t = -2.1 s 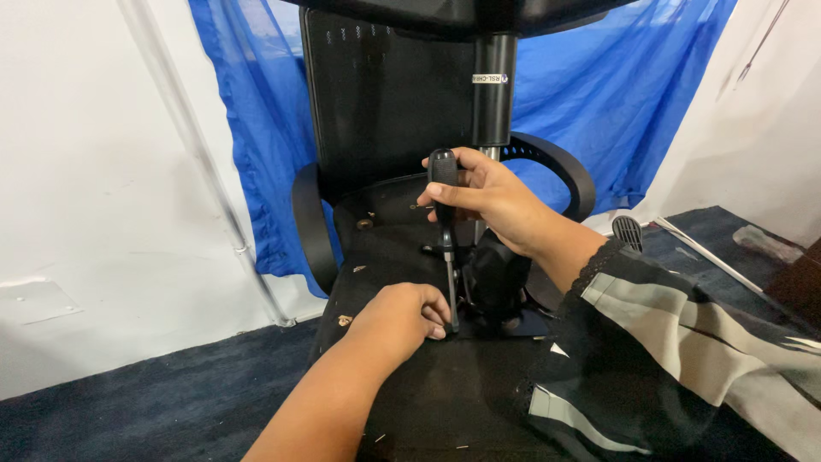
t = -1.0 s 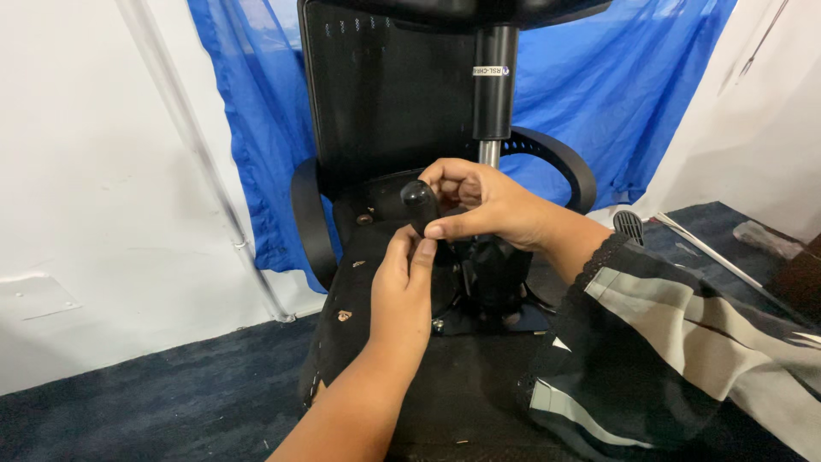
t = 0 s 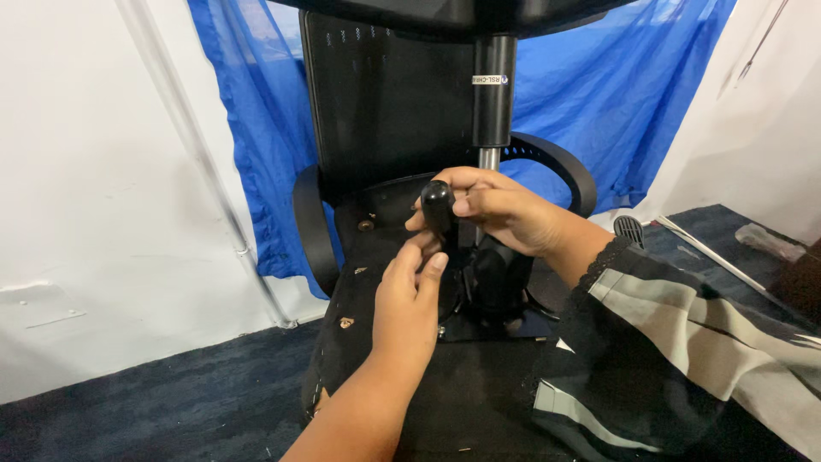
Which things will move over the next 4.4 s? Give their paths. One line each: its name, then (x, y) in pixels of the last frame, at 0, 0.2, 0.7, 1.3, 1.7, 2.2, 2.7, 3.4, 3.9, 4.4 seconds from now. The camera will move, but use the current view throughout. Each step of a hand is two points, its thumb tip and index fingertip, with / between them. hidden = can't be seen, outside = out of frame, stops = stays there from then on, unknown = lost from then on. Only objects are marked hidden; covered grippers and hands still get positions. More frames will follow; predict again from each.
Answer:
black-handled screwdriver: (445, 235) (437, 237) (441, 240) (435, 243) (430, 237) (428, 239) (432, 240) (438, 242) (431, 240) (437, 251)
left hand: (444, 252)/(440, 233) (441, 261)/(431, 249) (436, 255)/(441, 250) (453, 256)/(430, 258) (432, 250)/(427, 237) (440, 254)/(430, 242) (432, 254)/(434, 244) (444, 252)/(429, 242) (441, 256)/(435, 245) (454, 264)/(434, 257)
right hand: (458, 208)/(428, 204) (439, 237)/(420, 208) (442, 239)/(427, 208) (442, 237)/(421, 217) (434, 237)/(412, 217) (433, 247)/(411, 220) (433, 245)/(409, 215) (449, 232)/(410, 216) (438, 231)/(420, 220) (444, 250)/(426, 227)

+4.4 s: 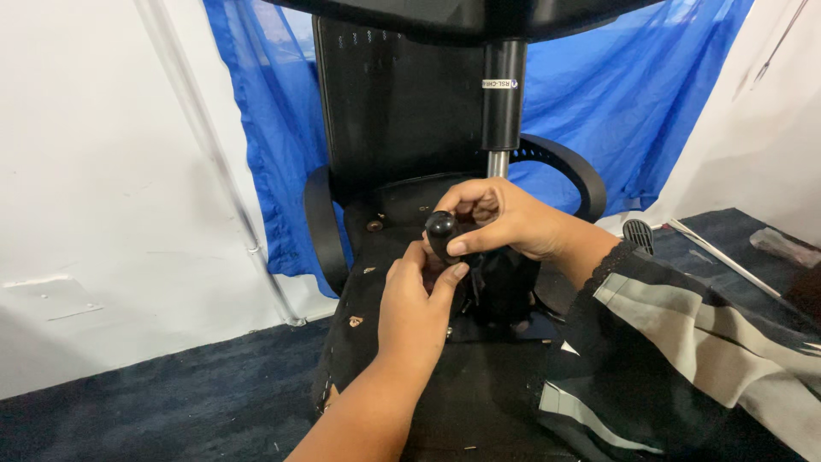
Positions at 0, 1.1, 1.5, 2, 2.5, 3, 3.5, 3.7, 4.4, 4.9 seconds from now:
black-handled screwdriver: (448, 252) (453, 245) (451, 239) (447, 237) (449, 237) (448, 235) (442, 241) (449, 245) (442, 265) (492, 305)
left hand: (464, 264)/(444, 257) (461, 261)/(440, 255) (455, 254)/(439, 240) (456, 260)/(439, 248) (444, 254)/(444, 245) (444, 253)/(440, 248) (449, 265)/(445, 252) (455, 265)/(446, 252) (467, 277)/(446, 256) (489, 335)/(497, 270)
right hand: (454, 250)/(437, 228) (462, 236)/(441, 213) (462, 216)/(440, 200) (450, 207)/(435, 191) (450, 205)/(435, 191) (452, 212)/(430, 199) (449, 238)/(430, 214) (450, 244)/(432, 221) (455, 285)/(436, 238) (497, 331)/(504, 283)

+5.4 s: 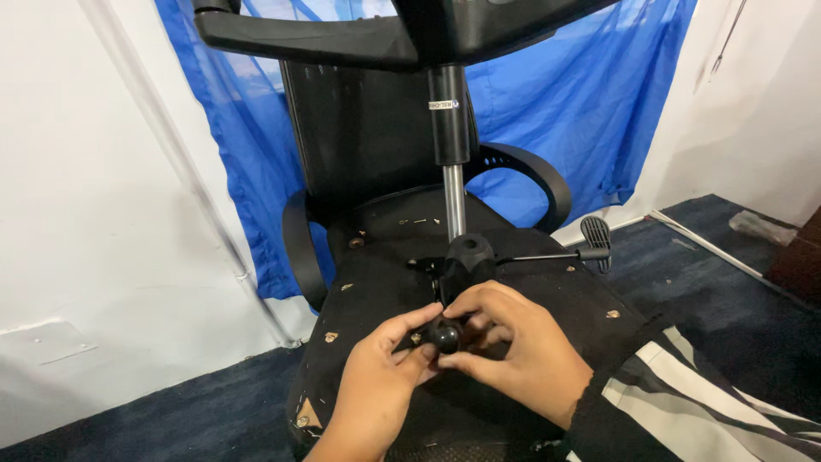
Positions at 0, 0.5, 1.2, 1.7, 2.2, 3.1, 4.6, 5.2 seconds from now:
black-handled screwdriver: (443, 336) (446, 375) (430, 374) (432, 388) (440, 398) (447, 138) (464, 147) (468, 148)
left hand: (436, 347)/(439, 305) (439, 363)/(449, 330) (434, 362)/(444, 327) (426, 370)/(442, 339) (438, 376)/(441, 349) (460, 144)/(445, 121) (472, 136)/(461, 119) (475, 137)/(466, 118)
right hand: (447, 365)/(450, 318) (440, 392)/(450, 360) (454, 394)/(425, 357) (454, 409)/(429, 375) (452, 411)/(433, 380) (440, 131)/(425, 55) (454, 98)/(452, 45) (459, 96)/(460, 44)

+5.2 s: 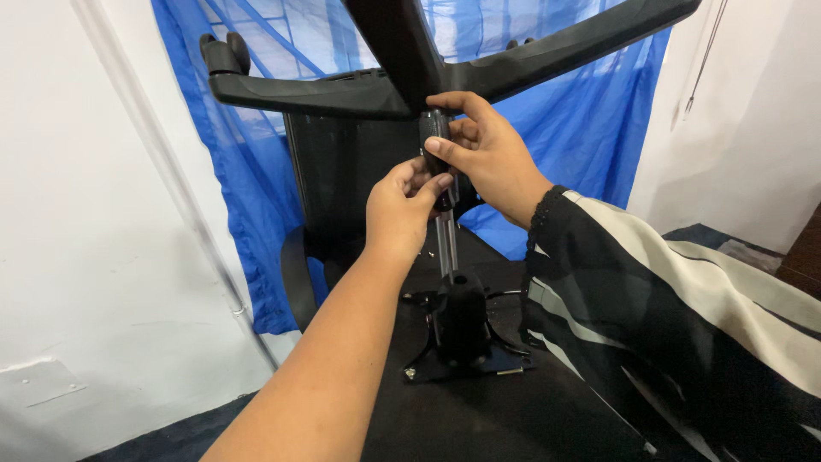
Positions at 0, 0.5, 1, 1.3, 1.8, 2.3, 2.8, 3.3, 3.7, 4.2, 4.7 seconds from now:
black-handled screwdriver: (443, 186) (447, 183) (448, 190) (453, 188) (461, 190) (465, 193) (448, 193) (425, 188) (397, 271) (391, 275) (390, 276)
left hand: (449, 176)/(441, 160) (451, 177)/(438, 155) (452, 186)/(435, 169) (454, 198)/(451, 191) (449, 193)/(464, 190) (459, 194)/(478, 196) (446, 202)/(446, 195) (424, 219)/(421, 200) (409, 339)/(408, 321) (396, 335)/(407, 321) (394, 365)/(394, 359)
right hand: (431, 143)/(429, 101) (435, 147)/(434, 101) (435, 154)/(434, 111) (445, 138)/(441, 105) (454, 128)/(450, 113) (452, 122)/(453, 104) (433, 148)/(438, 122) (428, 140)/(425, 97) (399, 223)/(393, 195) (371, 228)/(367, 227) (368, 228)/(379, 238)

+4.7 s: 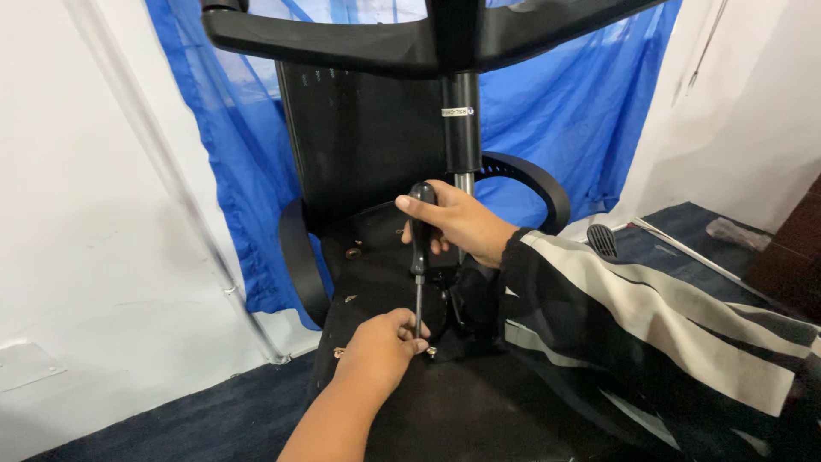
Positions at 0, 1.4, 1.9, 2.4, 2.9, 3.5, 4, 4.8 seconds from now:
left hand: (424, 346)/(423, 340) (439, 344)/(429, 334) (438, 341)/(424, 335) (434, 336)/(422, 333) (440, 337)/(426, 332) (453, 324)/(436, 321) (425, 277)/(426, 264) (416, 270)/(421, 255)
right hand: (401, 199)/(410, 210) (413, 208)/(409, 199) (407, 216)/(408, 202) (416, 207)/(409, 189) (403, 225)/(399, 195) (394, 214)/(405, 191) (412, 193)/(411, 177) (408, 209)/(411, 191)

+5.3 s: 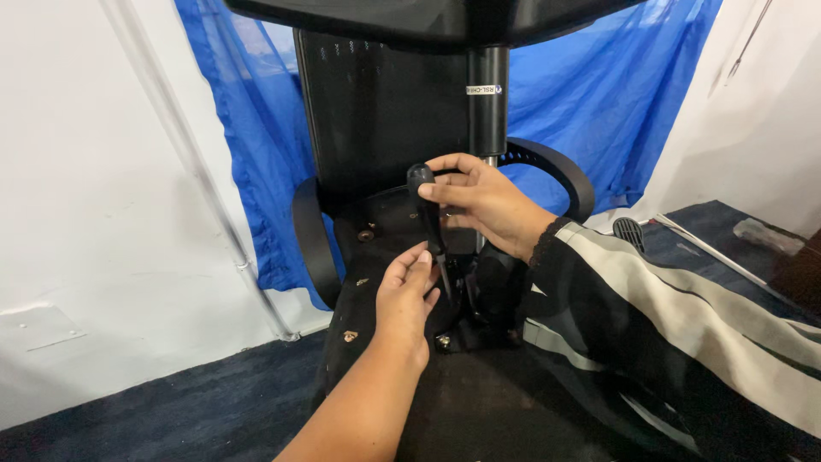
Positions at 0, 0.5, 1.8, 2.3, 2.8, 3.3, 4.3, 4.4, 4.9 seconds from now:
right hand: (427, 188)/(426, 171) (426, 186)/(423, 180) (415, 203)/(410, 196) (418, 207)/(414, 195) (420, 208)/(411, 196) (420, 201)/(411, 196) (413, 217)/(411, 205) (414, 219)/(405, 207) (419, 212)/(408, 198)

